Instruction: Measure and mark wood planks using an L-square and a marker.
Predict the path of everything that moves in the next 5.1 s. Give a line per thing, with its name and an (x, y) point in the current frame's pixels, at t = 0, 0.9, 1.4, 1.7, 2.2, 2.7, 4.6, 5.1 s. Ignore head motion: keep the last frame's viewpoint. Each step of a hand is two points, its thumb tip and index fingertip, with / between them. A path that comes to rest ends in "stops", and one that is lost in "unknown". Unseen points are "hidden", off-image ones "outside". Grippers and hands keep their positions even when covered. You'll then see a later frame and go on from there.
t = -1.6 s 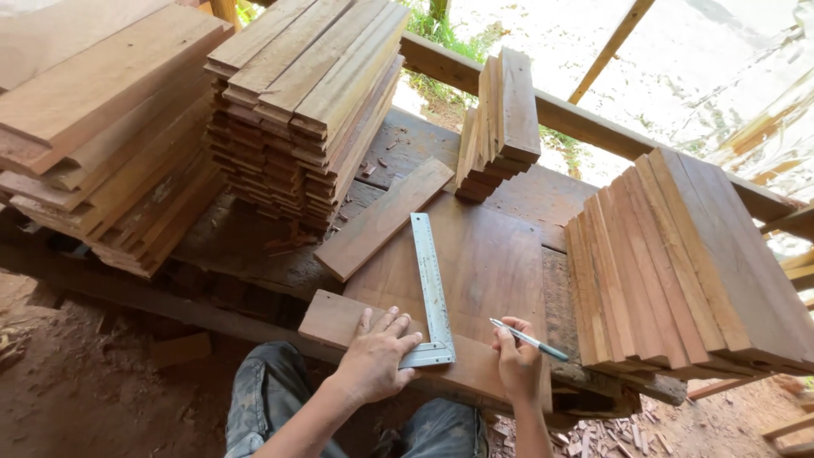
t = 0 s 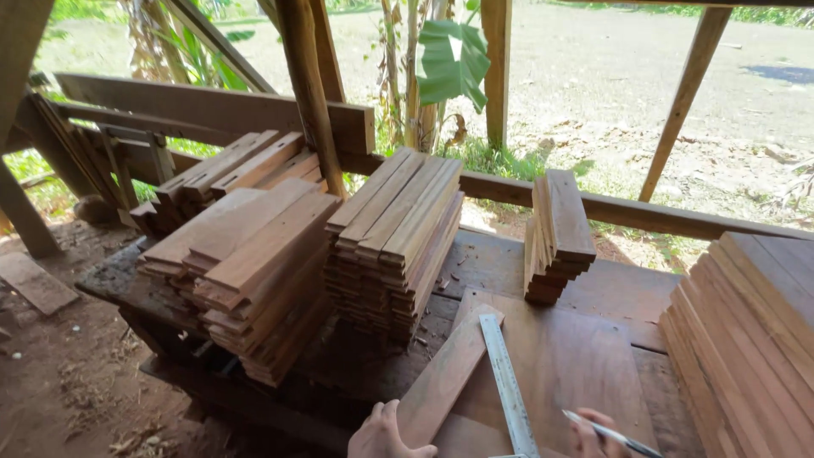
pen with black cap: (610, 434) (492, 355) (486, 355) (488, 352) (490, 354) (575, 404) (368, 430) outside
narrow wooden plank: (448, 375) (447, 390) (449, 392) (448, 391) (447, 392) (437, 370) (437, 355) (437, 355)
left hand: (429, 452)/(393, 403) outside/(400, 420) outside/(399, 418) outside/(400, 418) outside/(399, 418) (408, 427)/(381, 384) (354, 415)/(370, 422) outside
right hand: (588, 431)/(585, 419) (474, 374)/(469, 376) (470, 367)/(471, 369) (470, 371)/(466, 376) (472, 373)/(469, 377) (561, 406)/(548, 393) unknown

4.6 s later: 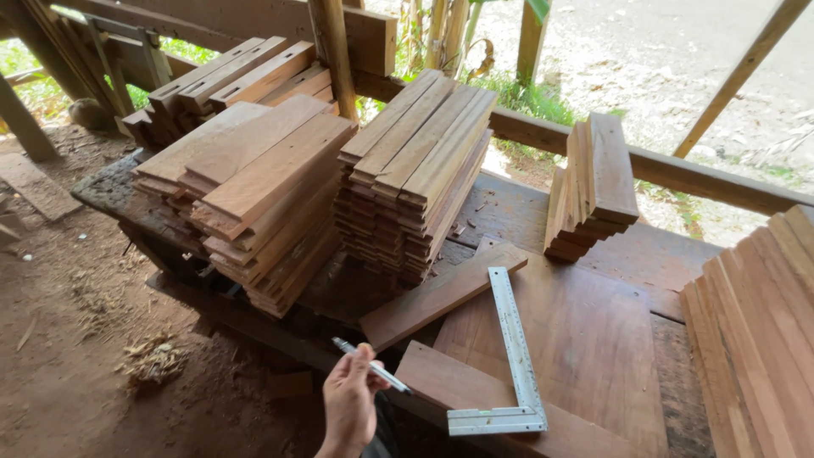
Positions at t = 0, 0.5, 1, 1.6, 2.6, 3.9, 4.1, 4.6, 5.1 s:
pen with black cap: (373, 366) (487, 433) (498, 440) (505, 445) (492, 443) outside outside outside outside
left hand: (359, 351)/(375, 359) (486, 408)/(488, 420) (510, 443)/(511, 433) (512, 455)/(520, 426) (511, 449)/(500, 439) outside outside outside outside

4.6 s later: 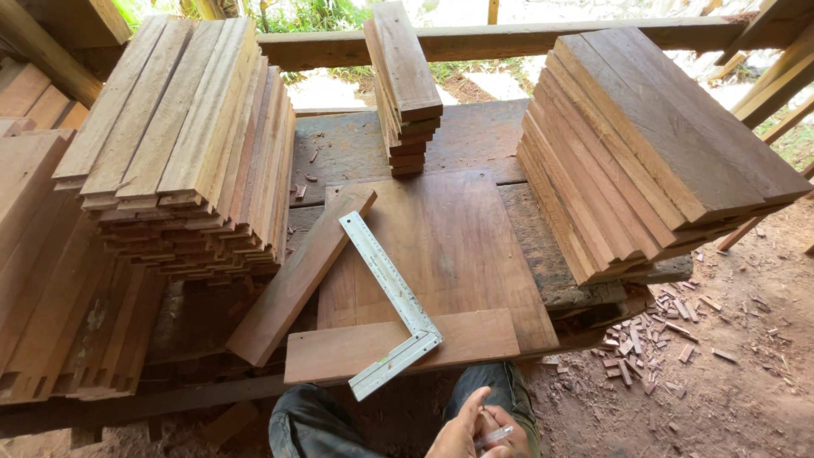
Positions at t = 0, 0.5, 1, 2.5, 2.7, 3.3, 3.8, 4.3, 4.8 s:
pen with black cap: (492, 438) (468, 401) (470, 425) (406, 389) (431, 396) (414, 388) (412, 391) (411, 381) (432, 384)
left hand: (502, 448)/(485, 392) (476, 413)/(473, 382) (482, 439)/(466, 388) (434, 394)/(442, 400) (459, 408)/(462, 418) (438, 396)/(449, 389) (435, 398)/(445, 395) (415, 384)/(421, 368) (412, 368)/(424, 368)
right hand: (486, 422)/(475, 414) (477, 428)/(466, 426) (483, 423)/(472, 420) (493, 430)/(492, 418) (481, 438)/(476, 409) (490, 278)/(489, 277) (494, 278)/(492, 280) (520, 341)/(508, 335) (485, 412)/(485, 401)

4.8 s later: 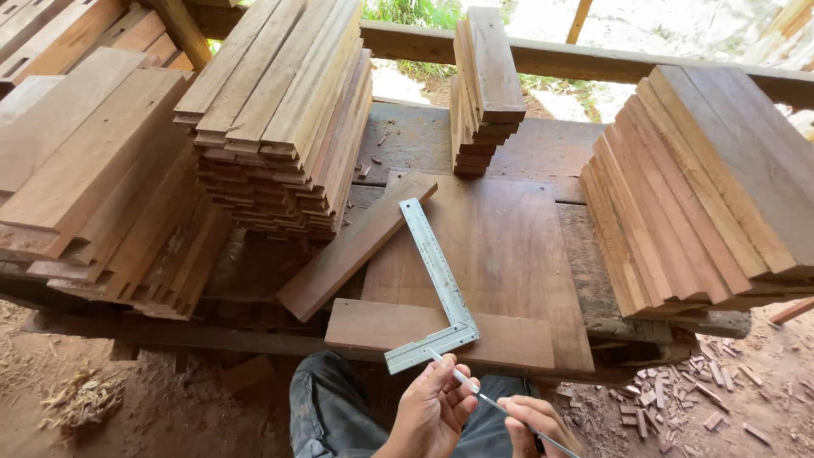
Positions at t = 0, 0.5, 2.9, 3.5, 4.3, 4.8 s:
pen with black cap: (460, 378) (451, 372) hidden hidden hidden (413, 395)
right hand: (508, 416)/(511, 406) (483, 427)/(510, 373) unknown

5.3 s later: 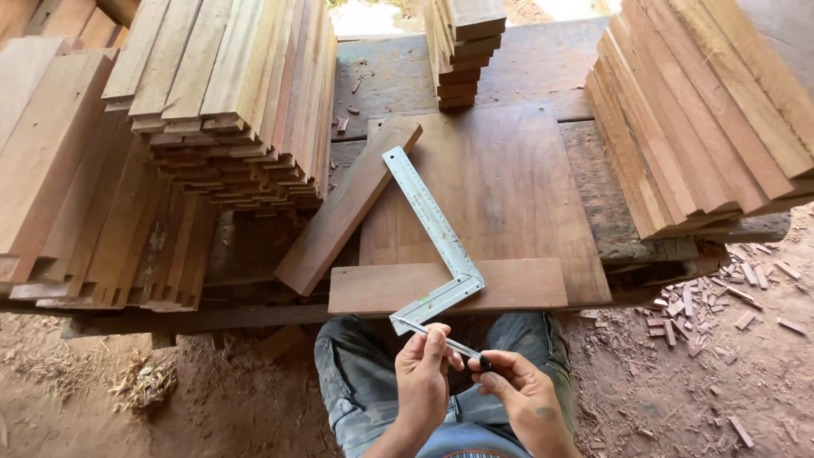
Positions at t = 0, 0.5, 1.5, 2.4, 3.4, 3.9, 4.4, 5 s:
metal L-square: (439, 229) (439, 229) (473, 264) (515, 251) (518, 245) stops
pen with black cap: (445, 341) (463, 351) (636, 359) (538, 328) (537, 328) (539, 327) (581, 342) (557, 277)
left hand: (436, 334)/(449, 332) (479, 360)/(488, 366) (460, 347)/(468, 324) (476, 337)/(514, 298) stops
right hand: (486, 381)/(481, 357) (494, 377)/(488, 374) (657, 359)/(646, 350) (519, 327)/(512, 316) (519, 327)/(511, 324) (520, 327)/(511, 322) (566, 334)/(553, 330) (546, 269)/(544, 265)

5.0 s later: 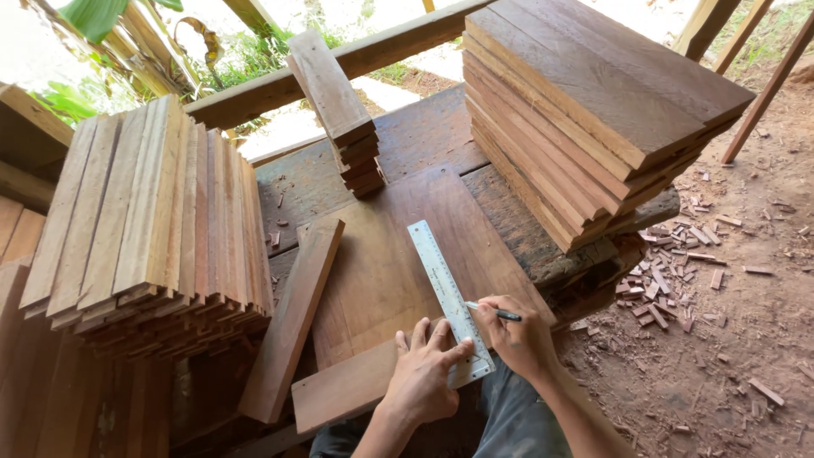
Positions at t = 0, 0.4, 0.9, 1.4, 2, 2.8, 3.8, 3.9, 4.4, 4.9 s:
metal L-square: (449, 295) (451, 297) (453, 295) (463, 293) (467, 293) (466, 294) (412, 358) (411, 355) (385, 336) (370, 331)
pen with black cap: (496, 312) (529, 348) (570, 351) (518, 363) (553, 357) (538, 354) (485, 446) (495, 433) (496, 361) (493, 348)
flat wooden plank with a small hole: (399, 365) (399, 365) (399, 365) (399, 365) (399, 365) (399, 365) (399, 365) (406, 360) (438, 334) (438, 334)
left hand: (442, 394)/(470, 347) (437, 395)/(472, 348) (448, 396)/(474, 345) (461, 394)/(485, 341) (460, 394)/(487, 342) (456, 391)/(489, 344) (328, 431)/(299, 427) (330, 429)/(318, 415) (449, 438)/(433, 398) (438, 374)/(428, 351)
right hand: (484, 309)/(483, 304) (508, 345)/(516, 357) (549, 345)/(540, 339) (502, 369)/(492, 353) (530, 356)/(523, 367) (519, 349)/(541, 376) (470, 457)/(460, 417) (481, 443)/(469, 407) (499, 370)/(469, 350) (482, 357)/(463, 333)

